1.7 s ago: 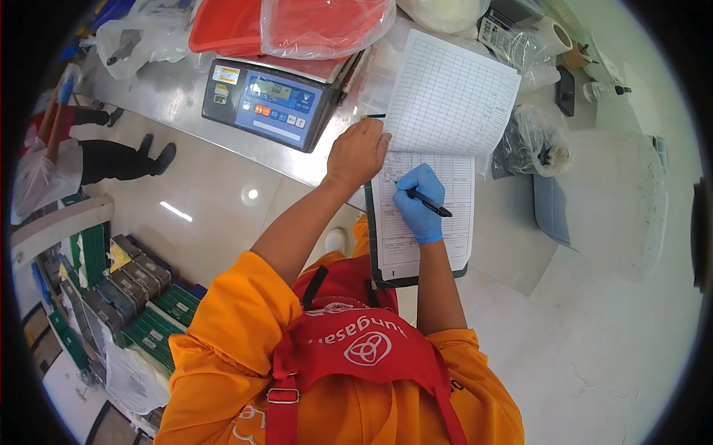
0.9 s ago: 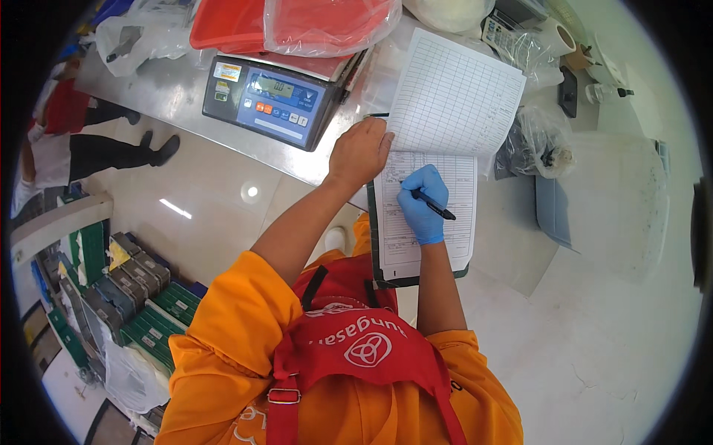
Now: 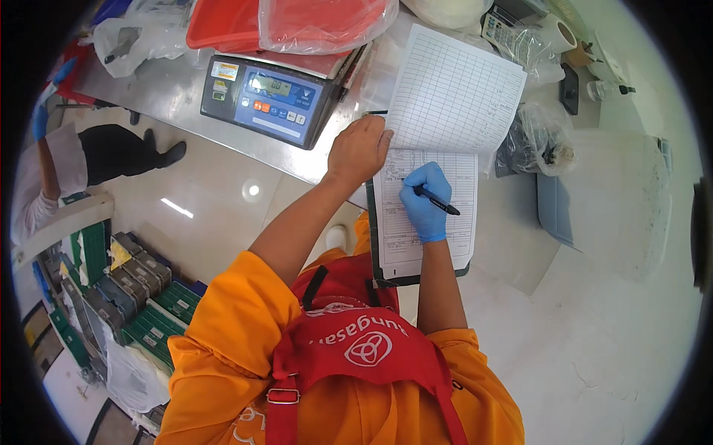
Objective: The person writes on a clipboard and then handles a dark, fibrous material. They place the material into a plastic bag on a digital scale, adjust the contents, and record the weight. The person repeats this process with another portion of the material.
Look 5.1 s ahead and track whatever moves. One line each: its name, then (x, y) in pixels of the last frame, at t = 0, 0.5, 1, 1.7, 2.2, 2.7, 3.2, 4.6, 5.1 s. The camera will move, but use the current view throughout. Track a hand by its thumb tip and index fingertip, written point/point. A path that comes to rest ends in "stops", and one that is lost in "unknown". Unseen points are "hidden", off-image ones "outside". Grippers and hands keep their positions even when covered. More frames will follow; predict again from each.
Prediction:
green clipboard with paper forms: (423, 202) (423, 203) (423, 202) (423, 199) (418, 191) (451, 189) outside outside outside
black pen: (433, 199) (434, 201) (433, 202) (516, 282) (427, 284) (443, 296) (517, 65) hidden hidden
left hand: (390, 132)/(379, 131) (389, 132)/(379, 131) (389, 132)/(378, 131) (388, 130)/(378, 128) (398, 127)/(392, 111) (405, 206)/(417, 194) (338, 215)/(338, 200) (285, 265)/(282, 263) (285, 230)/(284, 229)
right hand: (408, 185)/(412, 183) (408, 185)/(412, 184) (409, 185)/(413, 185) (516, 259)/(502, 261) (433, 266)/(426, 269) (463, 274)/(463, 263) (570, 55)/(555, 61) (579, 47)/(574, 48) (597, 17)/(597, 18)

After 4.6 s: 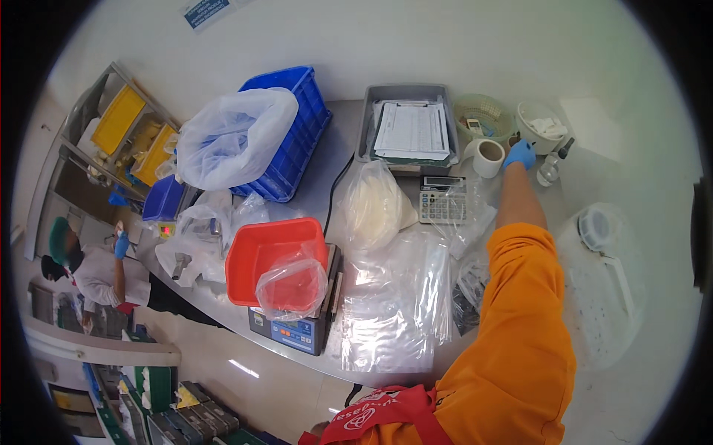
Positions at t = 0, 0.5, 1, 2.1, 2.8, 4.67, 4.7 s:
clear plastic bag of dark material: (471, 289) (471, 289) (471, 289) (465, 340) (478, 361) (471, 361) (471, 361)
left hand: (331, 414)/(329, 413) (328, 391)/(329, 390) (330, 380)/(332, 373) (452, 343)/(458, 322) (477, 375)/(474, 359) (473, 366)/(477, 358) (472, 366)/(478, 357)
right hand: (525, 139)/(524, 142) (518, 94)/(521, 92) (489, 278)/(482, 269) (488, 342)/(490, 343) (495, 364)/(499, 359) (481, 370)/(485, 367) (481, 371)/(484, 369)

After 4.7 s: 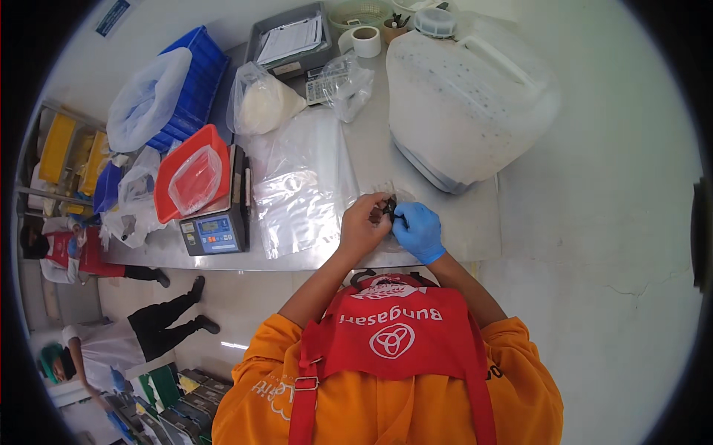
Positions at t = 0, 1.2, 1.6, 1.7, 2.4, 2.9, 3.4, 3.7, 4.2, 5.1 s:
clear plastic bag of dark material: (388, 215) (394, 221) (396, 220) (393, 218) (398, 216) (394, 222) (391, 212) (393, 220) (450, 233) (427, 220)
left hand: (385, 214)/(385, 200) (370, 222)/(368, 208) (370, 213)/(377, 180) (375, 220)/(380, 185) (389, 229)/(392, 208) (390, 232)/(386, 223) (389, 220)/(386, 202) (367, 213)/(363, 191) (431, 243)/(433, 226) (426, 235)/(427, 226)
right hand: (398, 218)/(399, 213) (412, 202)/(404, 200) (406, 205)/(406, 198) (401, 204)/(405, 201) (404, 221)/(403, 204) (402, 228)/(400, 214) (401, 224)/(407, 211) (413, 227)/(418, 213) (463, 243)/(472, 232) (436, 234)/(444, 228)

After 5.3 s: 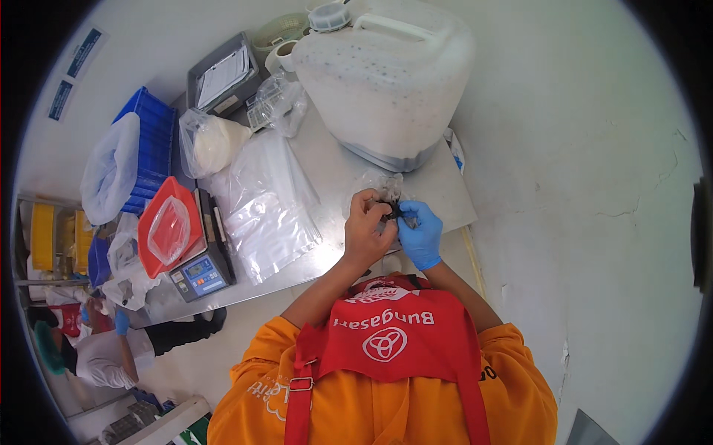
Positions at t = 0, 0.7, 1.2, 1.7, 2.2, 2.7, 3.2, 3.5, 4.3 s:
clear plastic bag of dark material: (383, 202) (388, 211) (391, 213) (387, 211) (357, 203) (346, 199) (339, 198) (333, 202) (331, 201)
left hand: (390, 221)/(387, 210) (382, 211)/(388, 206) (388, 207)/(390, 204) (379, 198)/(384, 198) (346, 198)/(347, 194) (344, 206)/(337, 196) (338, 202)/(333, 193) (334, 204)/(329, 195) (334, 207)/(326, 201)
right hand: (400, 217)/(403, 205) (403, 202)/(406, 192) (405, 201)/(403, 192) (407, 212)/(398, 199) (369, 206)/(361, 192) (355, 202)/(351, 191) (352, 194)/(347, 186) (347, 195)/(339, 189) (341, 204)/(346, 191)

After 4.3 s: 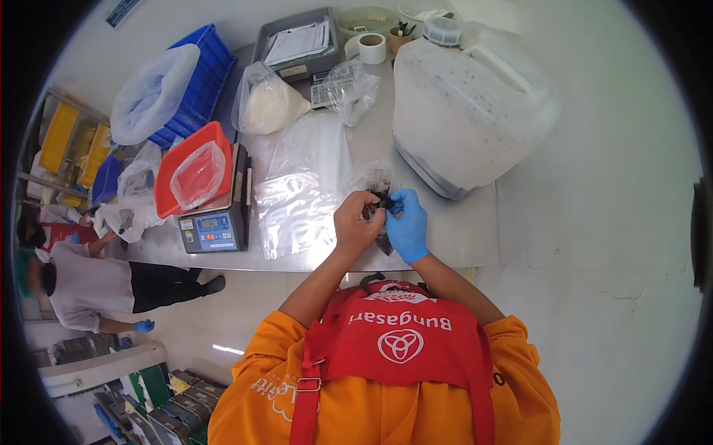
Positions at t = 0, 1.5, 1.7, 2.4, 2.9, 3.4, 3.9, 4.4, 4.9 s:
clear plastic bag of dark material: (377, 202) (372, 211) (371, 212) (375, 213) (382, 218) (376, 219) (381, 218) (379, 208) (377, 212)
right hand: (384, 208)/(394, 198) (392, 212)/(391, 203) (391, 212)/(391, 202) (389, 220)/(392, 207) (392, 207)/(394, 195) (389, 229)/(390, 199) (397, 222)/(392, 207) (391, 197)/(384, 198) (383, 194)/(382, 199)

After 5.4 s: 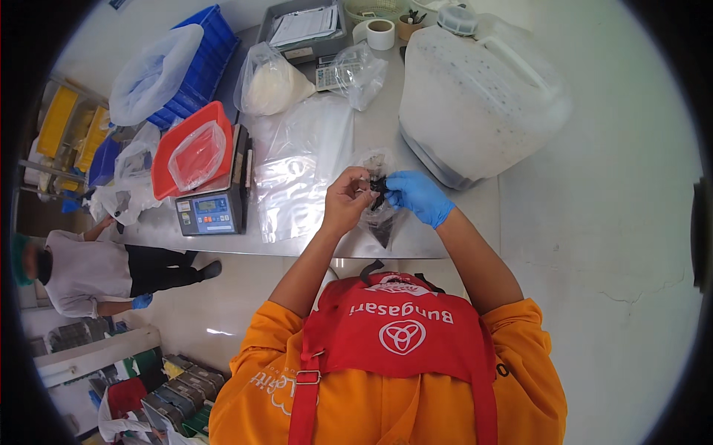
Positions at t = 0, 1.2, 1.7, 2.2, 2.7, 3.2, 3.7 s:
clear plastic bag of dark material: (378, 199) (375, 197) (375, 192) (376, 190) (377, 193) (377, 190) (408, 199)
left hand: (374, 194)/(369, 177) (369, 192)/(368, 180) (377, 199)/(379, 188) (383, 201)/(385, 192) (379, 192)/(373, 191) (364, 190)/(359, 178) (387, 199)/(375, 148)
right hand: (387, 181)/(383, 187) (392, 203)/(388, 201) (393, 194)/(385, 189) (395, 191)/(386, 190) (396, 188)/(389, 189) (386, 188)/(390, 177) (426, 204)/(427, 192)

